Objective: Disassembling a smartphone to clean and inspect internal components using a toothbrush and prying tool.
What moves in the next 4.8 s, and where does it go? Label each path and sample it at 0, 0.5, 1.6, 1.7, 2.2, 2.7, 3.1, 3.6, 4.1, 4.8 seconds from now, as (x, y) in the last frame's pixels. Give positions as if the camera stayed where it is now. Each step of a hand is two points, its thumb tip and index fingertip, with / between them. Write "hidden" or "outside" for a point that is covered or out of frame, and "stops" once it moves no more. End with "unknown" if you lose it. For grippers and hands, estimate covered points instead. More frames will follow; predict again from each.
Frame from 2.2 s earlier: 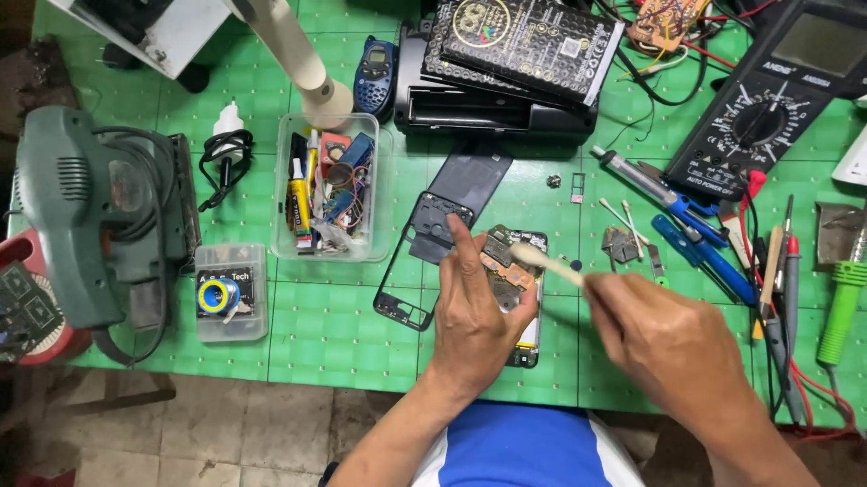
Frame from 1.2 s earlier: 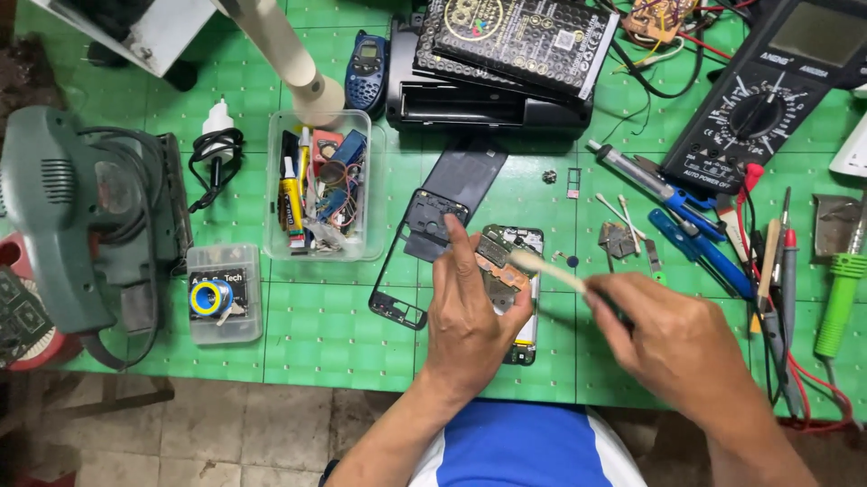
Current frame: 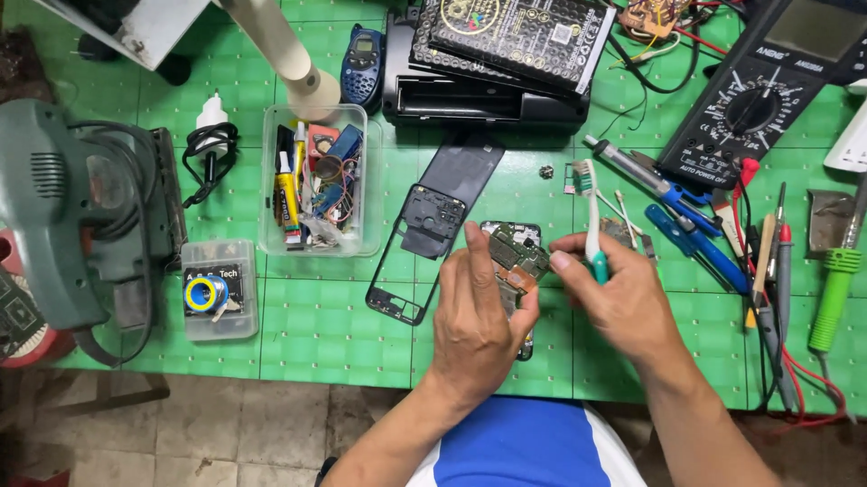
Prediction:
white and teal toothbrush: (593, 237) (581, 234) (566, 270) (593, 242) (571, 312) (524, 322) (546, 308) (530, 320) (532, 320) (526, 314)
phone motherboard with copper foil: (516, 262) (516, 259) (530, 285) (524, 283) (485, 244) (483, 251) stops
left hand: (531, 275)/(472, 236) (531, 276)/(476, 229) (525, 291)/(484, 239) (536, 308)/(475, 232) (461, 267)/(491, 210) (467, 286)/(487, 212) stops
right hand: (555, 257)/(552, 253) (546, 256)/(549, 258) (601, 272)/(586, 264) (614, 255)/(612, 245) (580, 347)/(579, 295) (544, 365)/(532, 320) (560, 361)/(556, 309) (550, 370)/(539, 322) stops

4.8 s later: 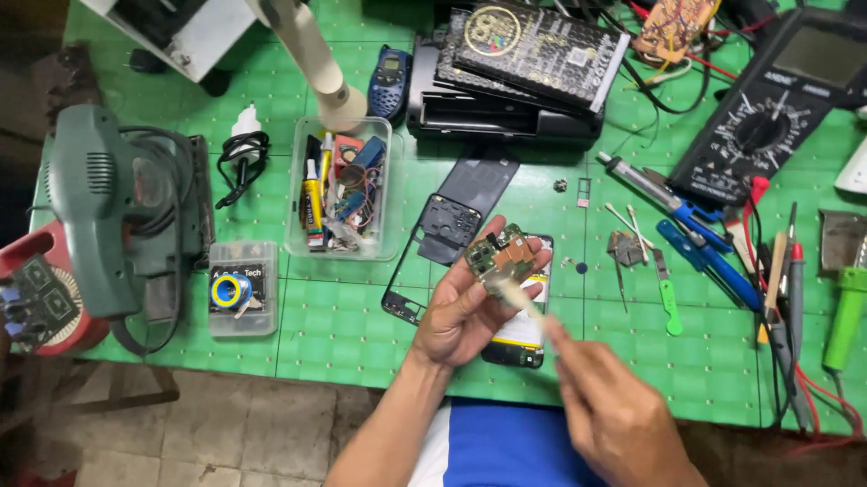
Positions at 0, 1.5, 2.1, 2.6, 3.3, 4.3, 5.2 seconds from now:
white and teal toothbrush: (538, 318) (539, 321) (551, 315) (569, 310) (607, 250) (551, 248) (544, 244)
phone motherboard with copper foil: (500, 257) (501, 261) (500, 258) (492, 261) (509, 281) (527, 279) (524, 279)
left hand: (486, 288)/(501, 223) (482, 289)/(506, 224) (477, 291)/(507, 222) (467, 290)/(500, 224) (478, 297)/(528, 255) (490, 288)/(543, 280) (491, 291)/(543, 275)
right hand: (560, 372)/(549, 326) (569, 373)/(548, 330) (573, 364)/(559, 324) (592, 362)/(579, 322) (652, 300)/(615, 252) (617, 287)/(563, 252) (603, 282)/(555, 243)

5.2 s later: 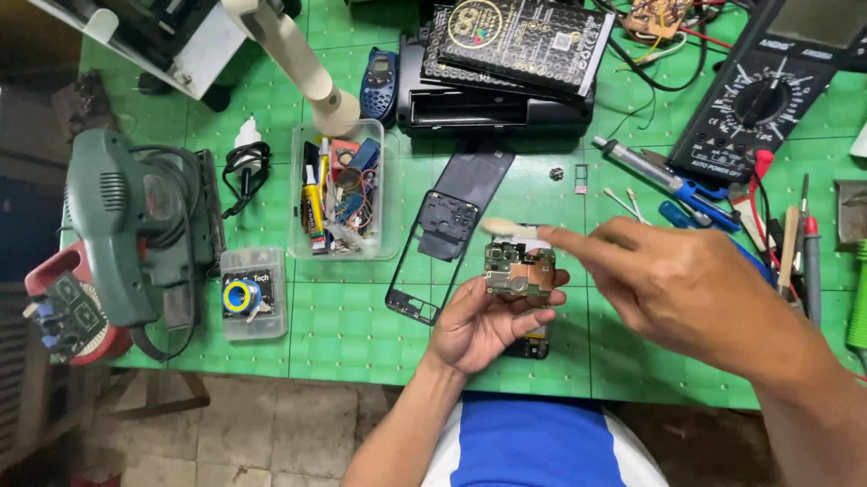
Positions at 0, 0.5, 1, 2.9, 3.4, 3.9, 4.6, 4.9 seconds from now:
white and teal toothbrush: (535, 233) (621, 216) (544, 239) (692, 198) (756, 305) (727, 310) (712, 302) (714, 300)
phone motherboard with copper foil: (520, 269) (530, 282) (543, 294) (565, 367) (603, 397) (544, 342) (494, 296) (427, 259)
left hand: (487, 283)/(541, 265) (497, 289)/(545, 260) (504, 296)/(549, 275) (512, 362)/(579, 331) (573, 418)/(595, 360) unknown
right hand: (597, 269)/(545, 231) (603, 250)/(595, 214) (533, 275)/(522, 268) (648, 234)/(628, 217) (719, 319)/(699, 299) (735, 319)/(719, 294) (713, 314)/(732, 304) (715, 310)/(731, 302)

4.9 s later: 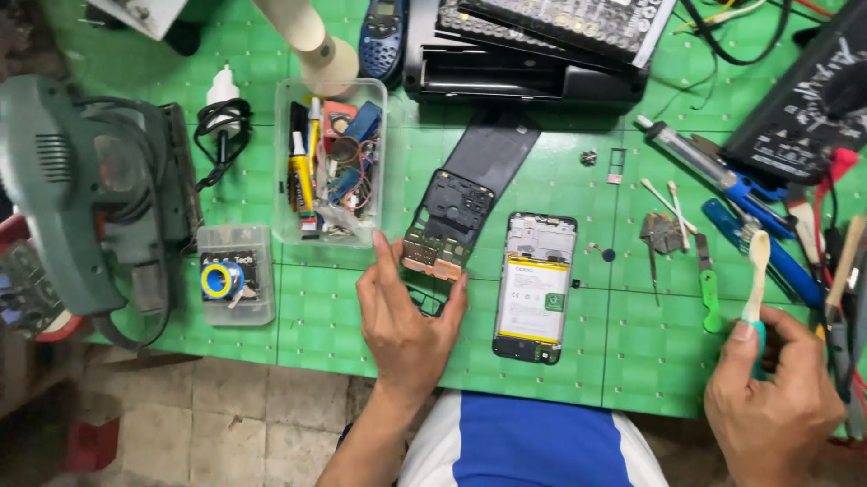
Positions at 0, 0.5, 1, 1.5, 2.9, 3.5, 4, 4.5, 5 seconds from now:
white and teal toothbrush: (752, 311) (736, 310) (722, 316) (615, 326) (625, 281) (623, 271) (642, 293) (752, 300) (746, 293)
phone motherboard with copper foil: (433, 254) (451, 214) (458, 208) (452, 205) stops
opened phone body with battery: (535, 288) (535, 288) (535, 288) (535, 288) (537, 272) (544, 272) (550, 274) (561, 275) (550, 293)
left hand: (463, 272)/(378, 240) (473, 230)/(404, 189) (473, 228)/(431, 188) (501, 323)/(482, 277) (520, 310)/(497, 280) (586, 304)/(495, 237) (557, 307)/(491, 227) (551, 313)/(493, 213) (543, 288)/(528, 265)
right hand: (753, 323)/(771, 315) (738, 320)/(755, 310) (718, 332)/(720, 312) (594, 325)/(571, 301) (607, 291)/(608, 288) (600, 285)/(606, 293) (623, 305)/(631, 308) (736, 312)/(747, 289) (725, 290)/(756, 288)

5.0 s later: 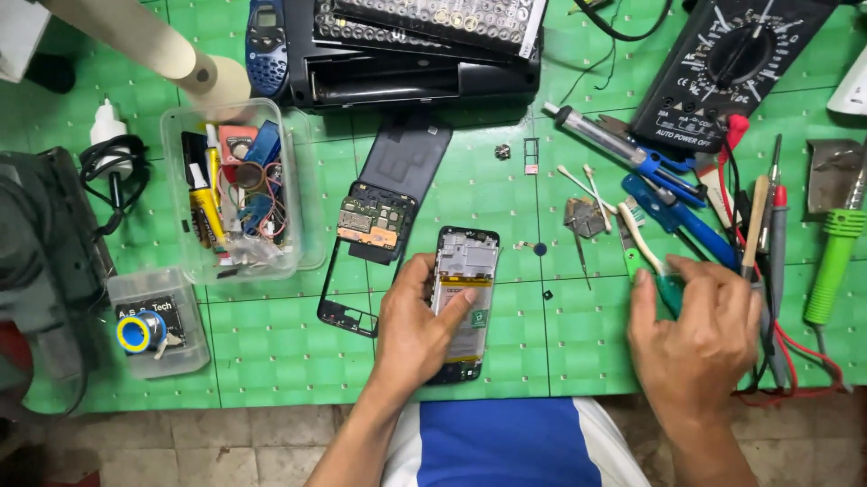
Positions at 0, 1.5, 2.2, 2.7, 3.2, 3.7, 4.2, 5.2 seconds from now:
white and teal toothbrush: (658, 271) (639, 284) stops
opened phone body with battery: (461, 304) (470, 336) stops
thin metal prying tool: (581, 254) (492, 288) (509, 311) (511, 313) (512, 315) (511, 319) hidden hidden
left hand: (470, 291)/(455, 269) (472, 323)/(470, 288) stops
right hand: (644, 268)/(671, 263) (500, 300)/(511, 289) (488, 305)/(496, 294) (485, 304)/(494, 295) (486, 305)/(494, 295) (485, 311)/(490, 299) (474, 317)/(479, 307) (473, 317)/(473, 310)

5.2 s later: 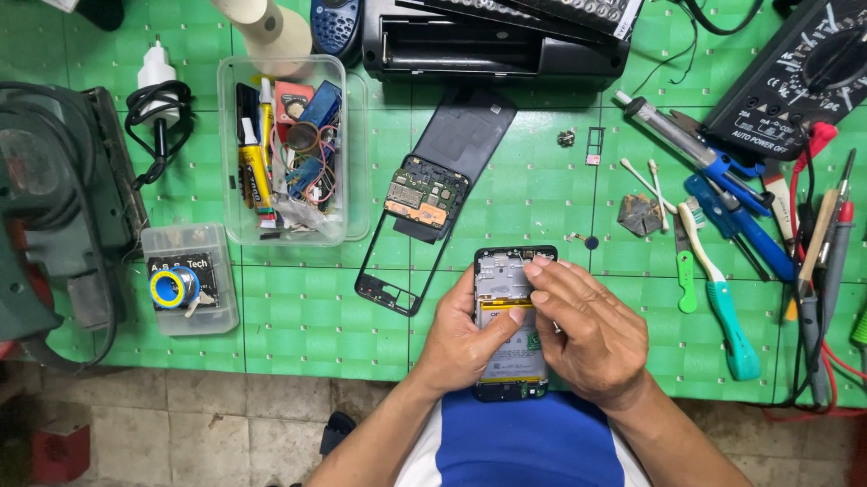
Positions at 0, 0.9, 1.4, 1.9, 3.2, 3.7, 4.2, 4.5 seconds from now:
thin metal prying tool: hidden (565, 318) (558, 274) (574, 316) hidden (573, 314) stops
right hand: (536, 304)/(539, 297) (538, 302)/(546, 296) (562, 276)/(567, 277) (546, 289)/(548, 299) (539, 289)/(537, 292) (543, 285)/(545, 293) stops

